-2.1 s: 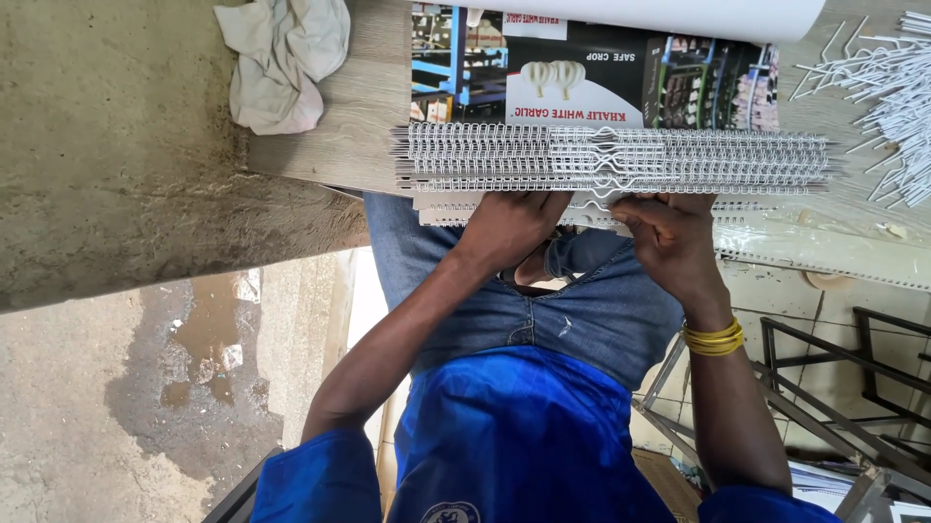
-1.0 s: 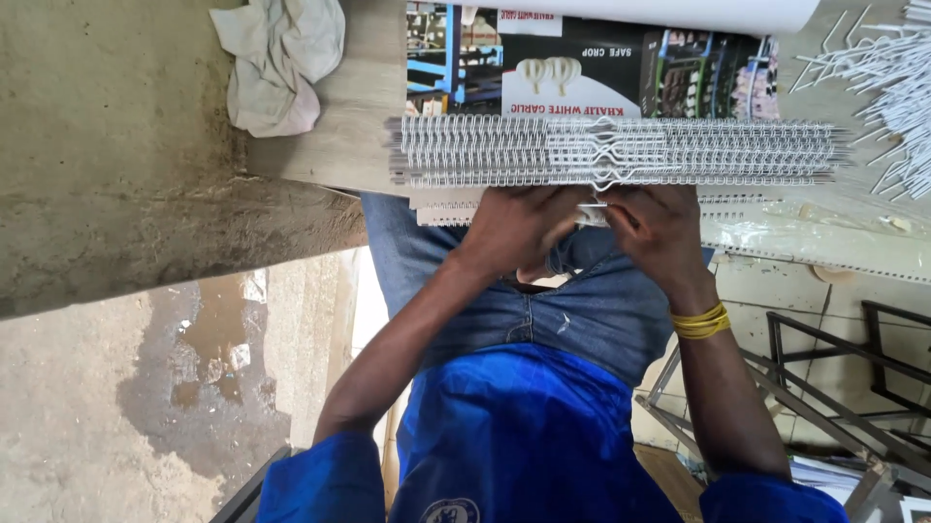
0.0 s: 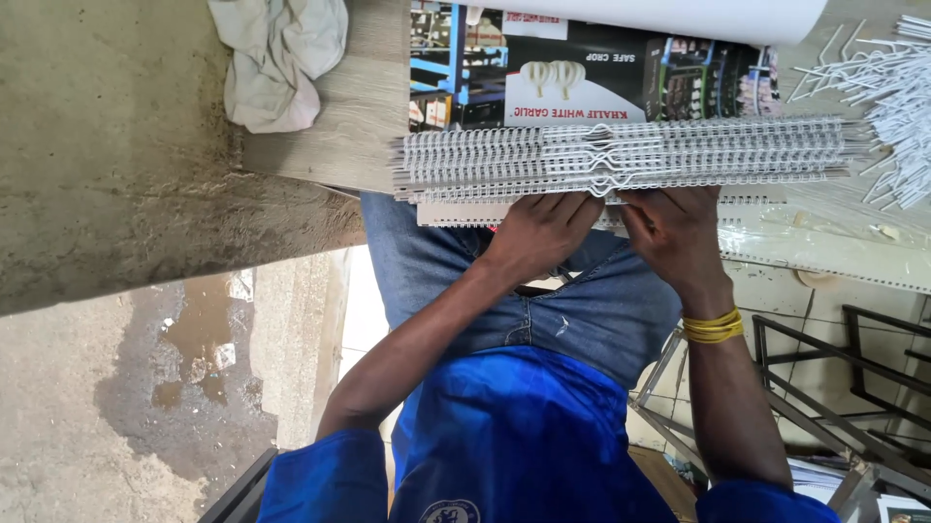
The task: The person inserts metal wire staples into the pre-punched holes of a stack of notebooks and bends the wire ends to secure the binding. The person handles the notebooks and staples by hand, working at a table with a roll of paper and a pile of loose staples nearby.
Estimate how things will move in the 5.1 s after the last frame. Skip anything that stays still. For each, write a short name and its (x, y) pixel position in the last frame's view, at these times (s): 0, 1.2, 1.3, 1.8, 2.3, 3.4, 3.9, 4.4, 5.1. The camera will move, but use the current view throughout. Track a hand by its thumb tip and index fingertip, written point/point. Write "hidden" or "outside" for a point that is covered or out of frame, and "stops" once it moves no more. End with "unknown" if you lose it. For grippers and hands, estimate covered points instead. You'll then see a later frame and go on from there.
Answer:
stack of wire-bound calendars: (614, 155) (611, 156) (618, 148) (632, 87) (621, 111) (617, 132) (608, 162) stops
white wire hanger staple: (611, 203) (601, 192) (605, 185) hidden hidden hidden hidden hidden hidden
white wire hanger staple: hidden hidden hidden hidden hidden (593, 223) (614, 206) (608, 216) (617, 219)
left hand: (595, 202)/(591, 205) (616, 243)/(616, 236) (574, 200)/(584, 193) (591, 134)/(622, 131) (601, 158)/(614, 155) (586, 169)/(603, 171) (550, 228)/(561, 210) (552, 223)/(560, 216) (563, 211)/(555, 226)
right hand: (626, 197)/(626, 204) (629, 190)/(628, 193) (627, 177)/(630, 182) (879, 197)/(865, 205) (896, 185)/(901, 186) (638, 223)/(629, 217) (647, 206)/(655, 207) (668, 221)/(646, 221) (657, 220)/(638, 222)

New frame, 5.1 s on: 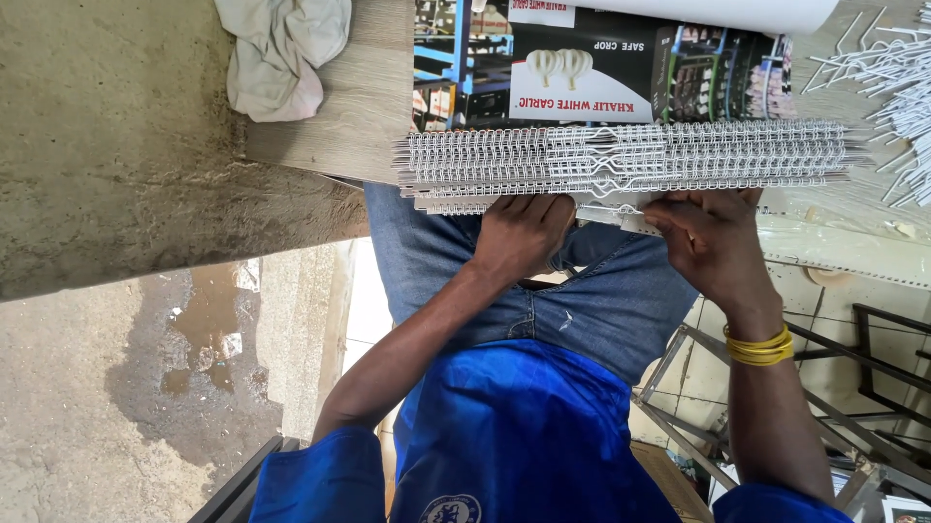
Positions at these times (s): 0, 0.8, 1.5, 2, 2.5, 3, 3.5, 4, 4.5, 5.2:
stack of wire-bound calendars: (614, 157) (615, 141) (617, 145) (625, 132) (620, 127) (616, 129) (618, 133) (617, 137) (616, 151) (608, 163)
white wire hanger staple: (623, 209) (592, 207) (581, 202) (611, 206) (618, 203) (588, 195) (579, 200) (598, 198) (613, 206) (624, 213)
left hand: (567, 200)/(560, 216) (560, 192)/(570, 182) (560, 193)/(554, 198) (605, 205)/(601, 196) (605, 198)/(610, 195) (547, 197)/(571, 180) (526, 189)/(535, 187) (530, 190)/(537, 182) (558, 209)/(545, 204) (565, 213)/(547, 207)
right hand: (664, 211)/(644, 212) (617, 209)/(606, 212) (603, 207)/(583, 210) (624, 189)/(623, 194) (623, 189)/(626, 200) (618, 188)/(618, 196) (602, 206)/(600, 210) (621, 205)/(626, 209) (660, 215)/(640, 218) (662, 218)/(649, 228)

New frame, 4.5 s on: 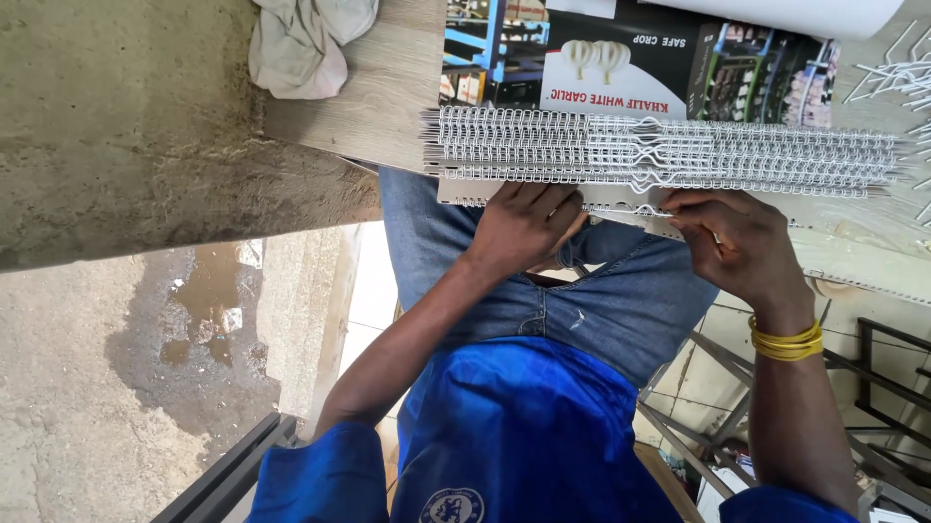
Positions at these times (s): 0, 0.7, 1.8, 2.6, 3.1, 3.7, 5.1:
white wire hanger staple: (643, 209) (654, 217) (657, 214) (652, 210) (640, 210) (630, 208) (597, 206)
left hand: (586, 208)/(574, 202) (592, 213)/(575, 206) (594, 207)/(566, 215) (601, 201)/(571, 205) (568, 190)/(565, 192) (565, 189)/(562, 196) (566, 196)/(563, 207)
right hand: (691, 221)/(671, 223) (693, 225)/(678, 234) (698, 221)/(684, 232) (674, 216)/(670, 218) (662, 216)/(660, 218) (647, 217)/(646, 215) (618, 210)/(610, 212)

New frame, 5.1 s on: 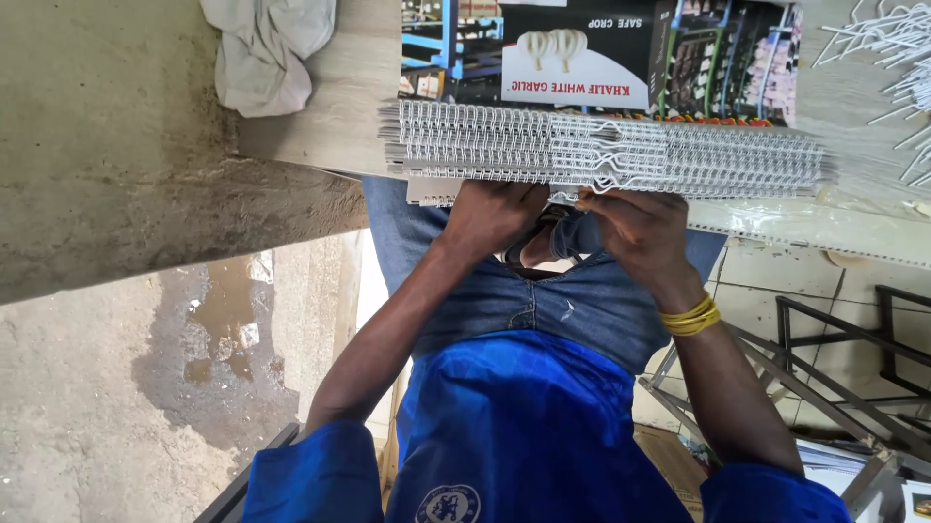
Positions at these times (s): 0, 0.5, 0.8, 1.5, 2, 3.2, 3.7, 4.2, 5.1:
stack of wire-bound calendars: (605, 150) (611, 140) (611, 141) (612, 130) (617, 114) (616, 109) (611, 115) (630, 78) (632, 51)
white wire hanger staple: (564, 196) (603, 193) (610, 194) (617, 182) (624, 167) (625, 169) (621, 172) (615, 137) hidden
left hand: (533, 189)/(532, 200) (579, 192)/(595, 191) (591, 194)/(600, 193) (595, 188)/(601, 183) (602, 171)/(607, 169) (613, 176)/(606, 179) (611, 180)/(613, 192) (566, 146)/(579, 145) (550, 120)/(593, 100)
right hand: (586, 199)/(577, 202) (612, 180)/(614, 196) (610, 182)/(619, 202) (617, 170)/(624, 183) (639, 162)/(635, 175) (635, 163)/(640, 171) (636, 163)/(634, 174) (646, 135)/(653, 137) (913, 135)/(896, 135)

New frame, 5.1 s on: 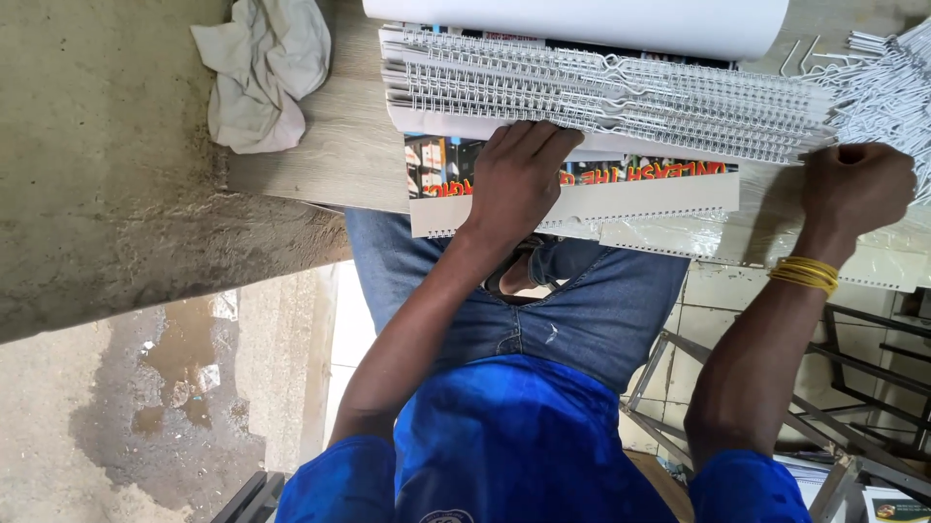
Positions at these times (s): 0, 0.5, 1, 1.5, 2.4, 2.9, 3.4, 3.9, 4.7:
stack of wire-bound calendars: (608, 96) (598, 115) (588, 176) (593, 162) (596, 160) (599, 151) (594, 154) (598, 137) (597, 130)
white wire hanger staple: hidden (711, 263) (585, 228) (584, 211) (584, 210) (575, 211) (565, 204) (597, 198) (609, 191)
left hand: (536, 155)/(576, 138) (535, 173)/(561, 170) (526, 230)/(527, 230) (540, 215)/(545, 213) (559, 208)/(547, 210) (536, 204)/(534, 212) (542, 205)/(543, 202) (585, 209)/(592, 198) (583, 187)/(600, 184)
right hand: (839, 168)/(825, 168) (707, 261)/(720, 256) (614, 229)/(613, 231) (647, 193)/(636, 199) (633, 209)/(618, 220) (594, 213)/(593, 221) (581, 197)/(587, 204) (602, 182)/(605, 188) (619, 178)/(612, 187)

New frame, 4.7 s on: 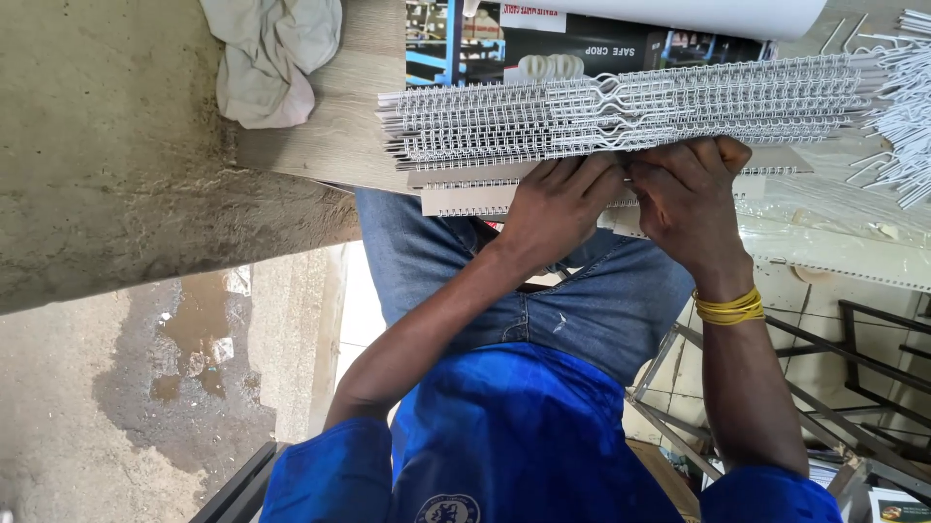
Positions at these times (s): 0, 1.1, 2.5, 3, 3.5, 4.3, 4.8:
stack of wire-bound calendars: (617, 113) (615, 98) (614, 108) (612, 112) (611, 114) (632, 53) (631, 61)
left hand: (599, 175)/(617, 171) (589, 169)/(604, 168) (614, 180)/(621, 183) (629, 177)/(637, 172) (618, 227)/(607, 229) (569, 120)/(602, 104) (581, 121)/(604, 112)
right hand: (637, 166)/(629, 175) (629, 146)/(626, 168) (630, 171)/(643, 187) (637, 164)/(642, 187) (630, 172)/(637, 181) outside outside

